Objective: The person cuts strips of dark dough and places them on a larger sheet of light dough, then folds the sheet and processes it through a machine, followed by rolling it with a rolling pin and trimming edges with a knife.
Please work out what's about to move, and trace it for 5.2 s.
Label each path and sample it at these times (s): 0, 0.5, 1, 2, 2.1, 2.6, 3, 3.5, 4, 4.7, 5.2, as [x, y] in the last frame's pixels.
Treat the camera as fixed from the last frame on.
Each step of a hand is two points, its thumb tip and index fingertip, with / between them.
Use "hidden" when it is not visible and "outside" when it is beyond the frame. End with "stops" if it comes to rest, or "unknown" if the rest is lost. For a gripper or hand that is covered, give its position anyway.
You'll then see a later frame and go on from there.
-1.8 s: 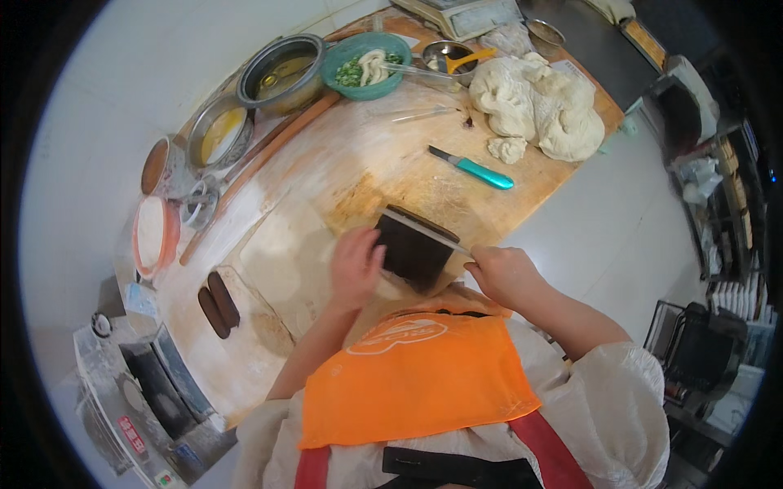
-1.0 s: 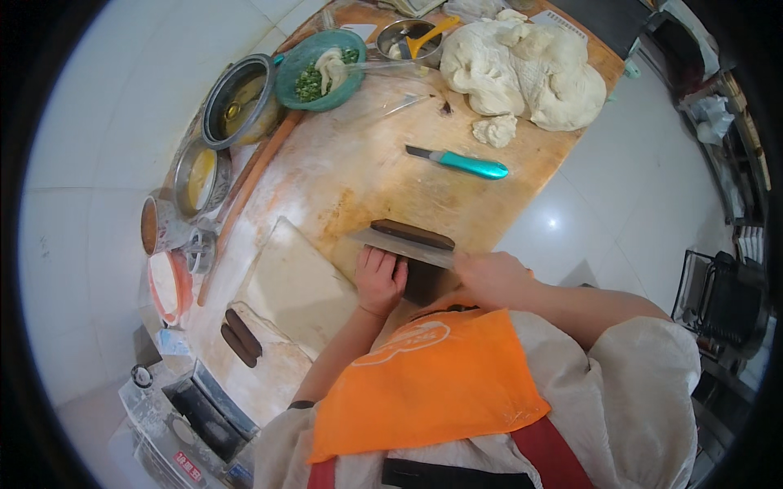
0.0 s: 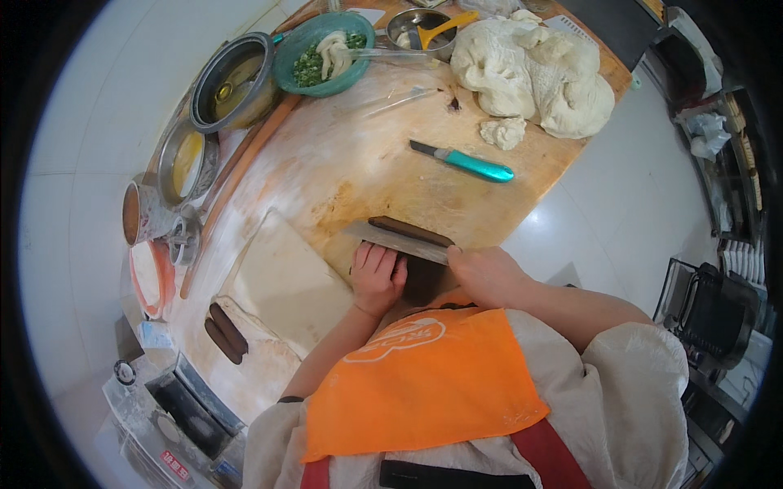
steel cleaver: [399, 242] [403, 238] [417, 234] [455, 212] [452, 214] [471, 270] [425, 252] [402, 242] [413, 239] [494, 219] [476, 204]
dark dough strip: hidden hidden [412, 225] [242, 304] [243, 303] [237, 314] stops
dark dough strip: hidden hidden hidden hidden hidden hidden hidden hidden [412, 229] [429, 206] [247, 289]
left hand: [400, 260]/[397, 247] [401, 257]/[398, 241] [390, 248]/[382, 233] [255, 315]/[253, 321] [256, 317]/[254, 323] [325, 292]/[309, 279] [410, 261]/[406, 246] [407, 262]/[406, 248] [407, 263]/[407, 248] [393, 205]/[384, 195] [261, 294]/[254, 297]
right hand: [460, 282]/[466, 265] [461, 275]/[466, 262] [475, 263]/[477, 252] [488, 259]/[494, 258] [486, 262]/[492, 259] [484, 280]/[493, 277] [493, 284]/[496, 279] [467, 272]/[469, 265] [472, 276]/[476, 263] [520, 264]/[522, 261] [506, 252]/[510, 251]

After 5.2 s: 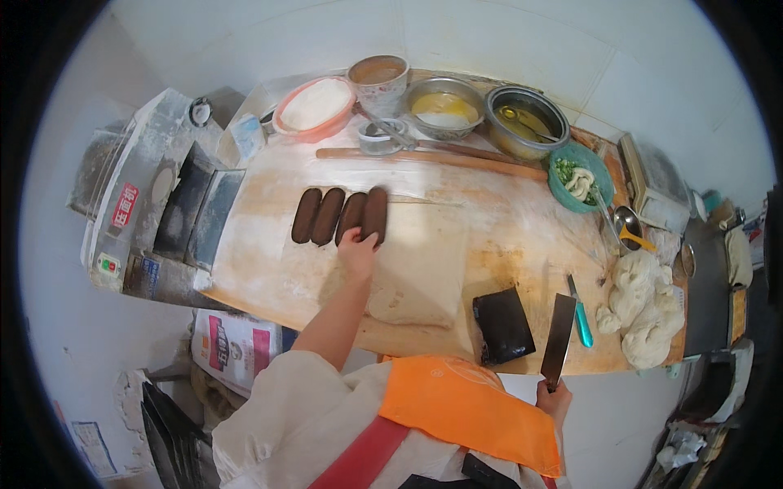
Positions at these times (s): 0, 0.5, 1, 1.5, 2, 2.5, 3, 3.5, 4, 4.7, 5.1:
steel cleaver: [558, 341] [536, 343] [518, 331] [513, 314] [511, 315] [513, 317] [565, 359] [544, 299] [514, 313] [517, 331] [511, 331]
dark dough strip: hidden hidden hidden hidden hidden [525, 310] [533, 309] [301, 256] [297, 265] stops
left hand: [381, 233]/[370, 226] [365, 240]/[352, 232] [500, 327]/[511, 318] [495, 324]/[507, 318] [498, 325]/[509, 318] [503, 308]/[509, 298] [523, 287]/[522, 277] [303, 271]/[298, 266] [291, 284]/[279, 276] [416, 272]/[424, 257] [492, 329]/[504, 321]
right hand: [544, 383]/[544, 385] [525, 386]/[528, 389] [529, 385]/[531, 386] [517, 366]/[524, 365] [519, 363]/[525, 361] [524, 360]/[527, 358] [543, 397]/[543, 401] [534, 351]/[535, 355] [511, 362]/[515, 361] [527, 381]/[531, 382] [521, 386]/[526, 385]

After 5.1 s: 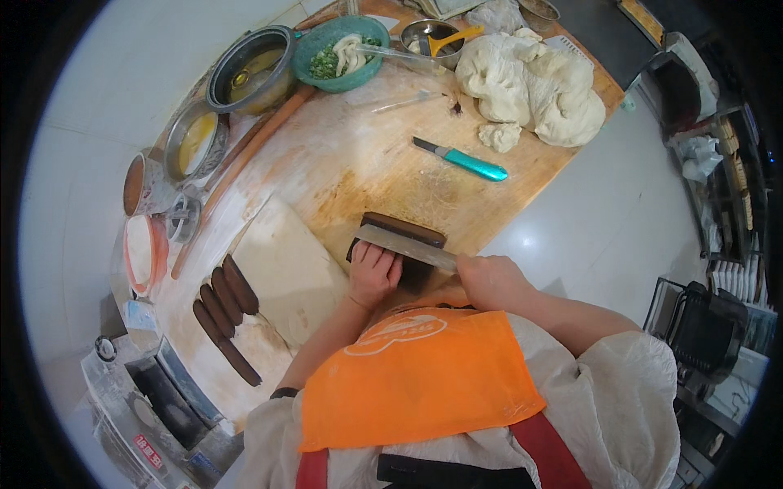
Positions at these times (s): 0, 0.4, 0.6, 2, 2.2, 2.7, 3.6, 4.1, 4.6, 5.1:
steel cleaver: [407, 247] [391, 234] [410, 242] [451, 200] [424, 208] [422, 219] [406, 243] [405, 241] [407, 243] [403, 238]
dark dough strip: hidden hidden hidden [245, 278] [257, 340] [257, 344] [249, 354] stops
left hand: [397, 256]/[396, 242] [396, 260]/[393, 239] [397, 260]/[393, 239] [255, 299]/[243, 296] [265, 355]/[257, 356] [265, 359]/[258, 362] [339, 271]/[325, 255] [397, 258]/[393, 242] stops
right hand: [468, 282]/[473, 275] [441, 275]/[455, 260] [459, 284]/[473, 269] [488, 245]/[491, 242] [469, 246]/[473, 242] [464, 258]/[469, 253] [467, 273]/[471, 270] [466, 270]/[469, 267] [466, 279]/[471, 268] [461, 266]/[468, 261]

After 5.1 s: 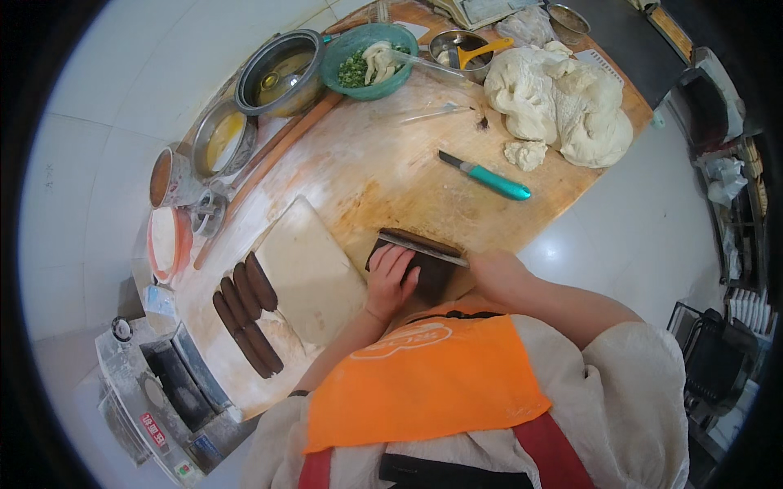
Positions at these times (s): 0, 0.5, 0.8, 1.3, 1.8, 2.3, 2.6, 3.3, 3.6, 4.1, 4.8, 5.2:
steel cleaver: [422, 249] [474, 262] [484, 242] [413, 259] [448, 292] [417, 267] [414, 258] [405, 246] [407, 248] [478, 230] [442, 219] [454, 210]
dark dough strip: [421, 240] [426, 233] [416, 205] [284, 329] [273, 337] stops
dark dough strip: hidden hidden hidden hidden hidden hidden hidden hidden [414, 239] [426, 219] [283, 314] [285, 319]
left hand: [414, 269]/[411, 253] [396, 226]/[398, 215] [395, 205]/[391, 198] [292, 346]/[285, 345] [366, 300]/[360, 285] [416, 278]/[414, 259] [417, 281]/[414, 261] [416, 279]/[412, 256] [412, 280]/[408, 258] [405, 222]/[397, 202] [307, 334]/[287, 328] [299, 295]/[270, 286]
right hand: [477, 282]/[484, 277] [529, 287]/[534, 286] [518, 273]/[522, 271] [476, 271]/[481, 266] [480, 277]/[488, 274] [487, 296]/[489, 292] [484, 292]/[487, 290] [466, 272]/[468, 274] [469, 278]/[471, 273] [515, 261]/[519, 256] [497, 247]/[501, 243] [501, 242]/[510, 240]

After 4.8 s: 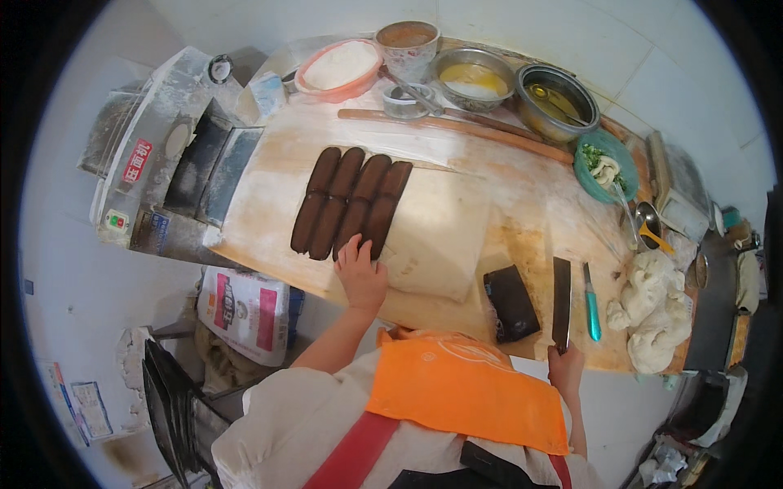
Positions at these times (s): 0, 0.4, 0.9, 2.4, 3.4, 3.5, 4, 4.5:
steel cleaver: [562, 302] [571, 304] [582, 304] [631, 275] [616, 276] stops
block of dark dough: [510, 303] [510, 303] [510, 303] [510, 303] [515, 294] [520, 295] [596, 218] [594, 226]
left hand: [376, 261]/[367, 240] [400, 229]/[388, 198] [399, 214]/[387, 184] [535, 243]/[534, 240] [418, 286]/[426, 260] [420, 289]/[429, 265] [464, 305]/[467, 292] [440, 276]/[447, 267]
right hand: [553, 349]/[555, 350] [557, 349]/[561, 354] [563, 346]/[567, 351] [618, 317]/[628, 309] [510, 320]/[546, 268] [517, 317]/[552, 267] [576, 226]/[598, 200] [474, 183]/[481, 177]

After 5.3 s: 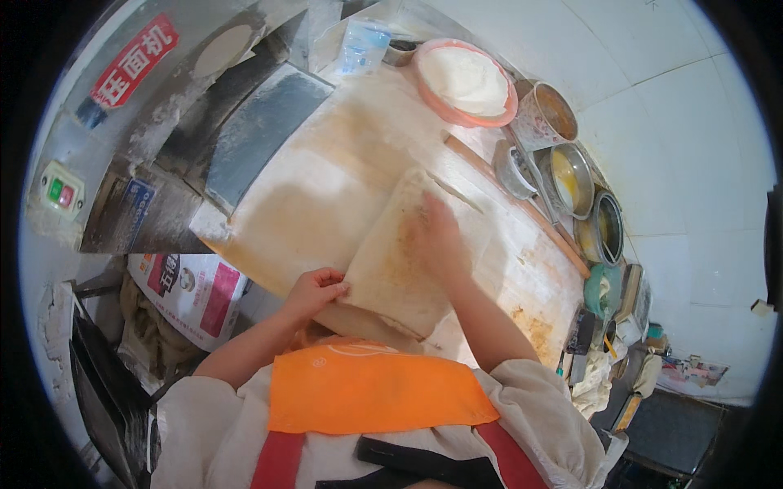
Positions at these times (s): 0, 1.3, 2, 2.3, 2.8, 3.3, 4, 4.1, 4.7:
sheet of light dough: [409, 257] [387, 261] [393, 256] [399, 257] [411, 259] [410, 261] [425, 258] stops
left hand: [344, 289]/[346, 281] [413, 187]/[411, 184] [439, 178]/[424, 186] [447, 182]/[424, 183] [454, 189]/[433, 196] [445, 192]/[430, 190] [395, 277]/[407, 240] [399, 272]/[412, 235] [384, 332]/[372, 327]
right hand: [413, 224]/[429, 197] [429, 215]/[440, 204] [439, 188]/[435, 205] [448, 190]/[444, 207] [462, 202]/[456, 211] [444, 203]/[446, 207] [423, 295]/[447, 268] [428, 293]/[450, 266] [392, 337]/[398, 346]

